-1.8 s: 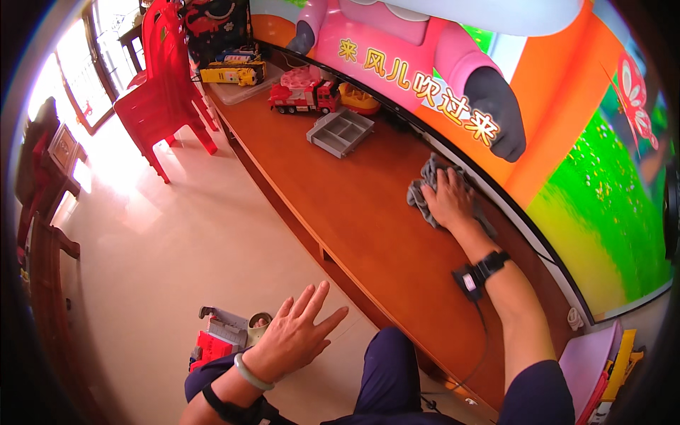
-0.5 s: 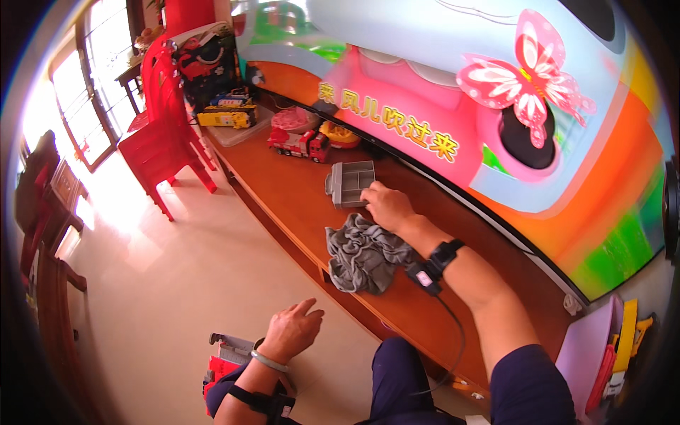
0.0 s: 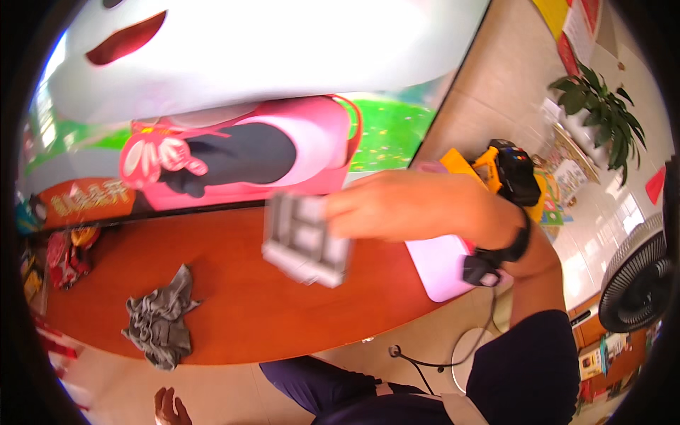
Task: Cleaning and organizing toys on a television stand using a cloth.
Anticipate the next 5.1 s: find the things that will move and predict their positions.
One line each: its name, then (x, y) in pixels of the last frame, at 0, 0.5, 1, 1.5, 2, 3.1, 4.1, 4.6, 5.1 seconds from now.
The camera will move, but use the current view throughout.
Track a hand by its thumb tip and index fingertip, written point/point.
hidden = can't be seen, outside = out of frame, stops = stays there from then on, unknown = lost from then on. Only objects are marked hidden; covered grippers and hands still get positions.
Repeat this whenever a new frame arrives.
gray plastic compartment tray: (308, 238) (459, 182) (451, 184) (457, 185) stops
red toy fire truck: (64, 260) (64, 260) (64, 260) (64, 260) (74, 263) (501, 168) (521, 243) (521, 250) (523, 252)
left hand: (175, 398)/(169, 389) (170, 378)/(161, 360) (168, 397)/(161, 384) (188, 374)/(174, 361) (197, 393)/(180, 365) (170, 341)/(155, 324) (171, 349)/(154, 329) (153, 339)/(141, 322) (161, 341)/(146, 324)
right hand: (359, 229)/(356, 228) (496, 201)/(490, 197) (479, 194)/(469, 184) (192, 347)/(183, 344) (88, 261)/(72, 223) (511, 206)/(531, 166) (534, 241)/(525, 245) (543, 234)/(546, 229) (542, 245)/(543, 236)

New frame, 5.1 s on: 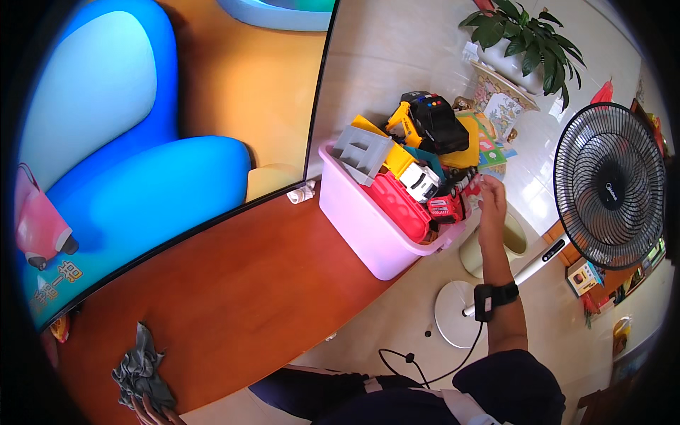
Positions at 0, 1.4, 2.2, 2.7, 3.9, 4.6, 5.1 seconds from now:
gray cleaning cloth: (142, 374) (219, 278) (122, 312) (143, 344) (113, 417) (364, 258) (205, 317)
red toy fire truck: (455, 200) hidden (386, 251) (386, 251) (386, 251) (386, 251) hidden
left hand: (155, 406)/(137, 396) (104, 403)/(91, 393) unknown
right hand: (477, 185)/(476, 174) (213, 285)/(206, 264) (132, 318)/(121, 308) (151, 365)/(126, 338) outside (370, 261)/(377, 240) (88, 357)/(71, 345)

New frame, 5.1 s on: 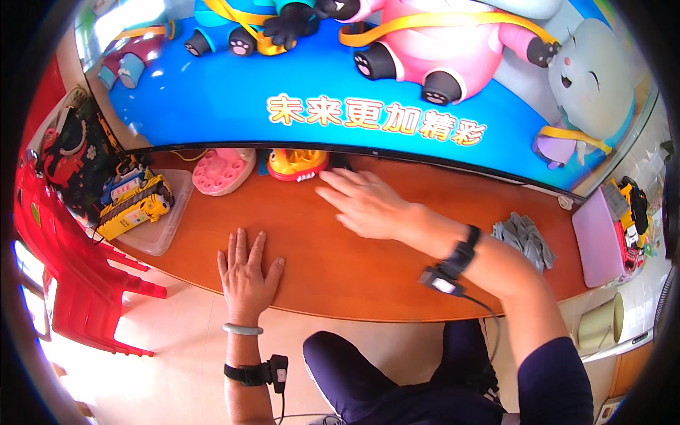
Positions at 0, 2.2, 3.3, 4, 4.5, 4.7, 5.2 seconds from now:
pink round toy: (223, 170) (223, 170) (218, 180) (595, 215) (630, 169) (630, 184) (632, 194)
left hand: (277, 259)/(258, 233) (226, 273)/(217, 249) (268, 262)/(254, 240) (246, 255)/(237, 235) (580, 151)/(594, 122) (617, 149)/(636, 133) (604, 176)/(615, 156)
right hand: (340, 212)/(323, 185) (639, 180)/(640, 170) (235, 205)/(223, 184) (547, 266)/(564, 242) (627, 191)/(630, 175) (628, 199)/(630, 184) (637, 205)/(637, 204)

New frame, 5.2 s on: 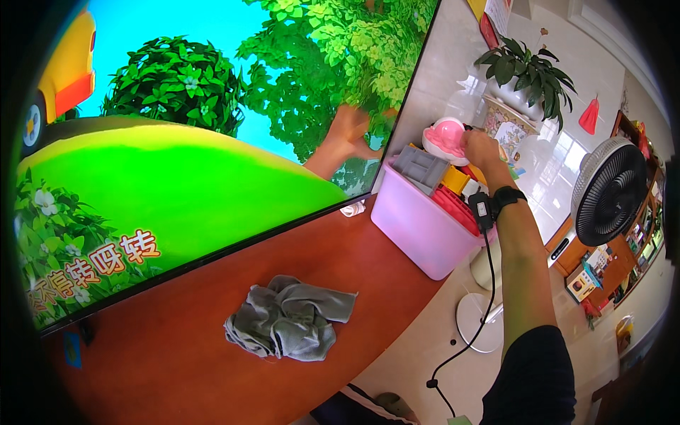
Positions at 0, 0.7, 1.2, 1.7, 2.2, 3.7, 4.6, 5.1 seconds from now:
gray cleaning cloth: (288, 319) (268, 315) (176, 317) (130, 401) stops
blue picture card: (72, 348) (72, 348) (72, 348) (72, 348) (72, 348) (81, 380) (467, 184) hidden
small black toy car: (86, 329) (86, 329) (86, 329) (87, 317) (82, 328) (87, 371) (482, 189) hidden
right hand: (466, 144)/(464, 143) (276, 323)/(263, 298) (163, 326)/(165, 304) (86, 319)/(77, 296) (81, 324)/(76, 314) (94, 387)/(81, 336) (473, 196)/(483, 171) (458, 197)/(459, 182)

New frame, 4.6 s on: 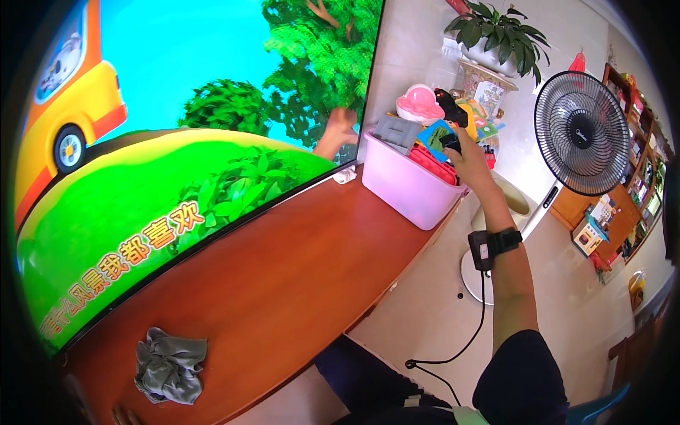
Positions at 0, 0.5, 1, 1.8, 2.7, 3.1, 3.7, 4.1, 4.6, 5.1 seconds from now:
gray cleaning cloth: (170, 367) (170, 367) (170, 367) (303, 220) (175, 401) (372, 241) (258, 366) (392, 262) (288, 354) (278, 276)
left hand: (360, 128)/(356, 111) outside/(107, 422) (130, 418)/(117, 410) (131, 421)/(117, 415) (125, 422)/(110, 410) (131, 413)/(116, 406) (181, 399)/(160, 378) (209, 403)/(185, 380) (190, 405)/(170, 384) (195, 405)/(175, 385)
right hand: (443, 148)/(450, 125) (431, 151)/(430, 139) (237, 320)/(225, 313) (300, 223)/(307, 206) (197, 421)/(176, 412) (370, 260)/(370, 241) (283, 390)/(260, 373) (393, 290)/(390, 258) (304, 364)/(283, 342) (263, 303)/(249, 283)

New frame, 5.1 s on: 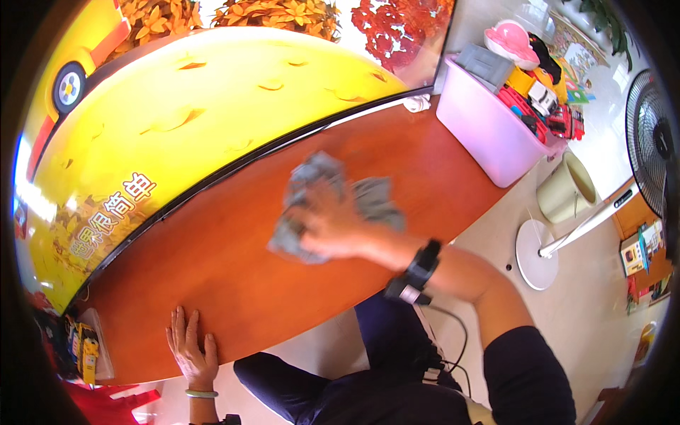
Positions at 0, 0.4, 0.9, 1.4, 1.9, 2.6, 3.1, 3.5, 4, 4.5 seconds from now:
gray cleaning cloth: (327, 207) (319, 206) (319, 187) (319, 186) (328, 187) (317, 210) (126, 275) (121, 317) (291, 262) (146, 359)
left hand: (207, 335)/(192, 312) (206, 342)/(194, 325) outside outside outside (131, 357)/(124, 346) (133, 358)/(113, 338) (123, 361)/(102, 335) (137, 355)/(124, 333) (113, 352)/(111, 329)
right hand: (302, 235)/(293, 211) (321, 198)/(309, 185) (328, 178)/(312, 161) (335, 173)/(319, 157) (341, 179)/(326, 161) (312, 216)/(311, 191) (117, 281)/(116, 258) (129, 345)/(121, 324) (296, 279)/(301, 251) (153, 384)/(141, 369)

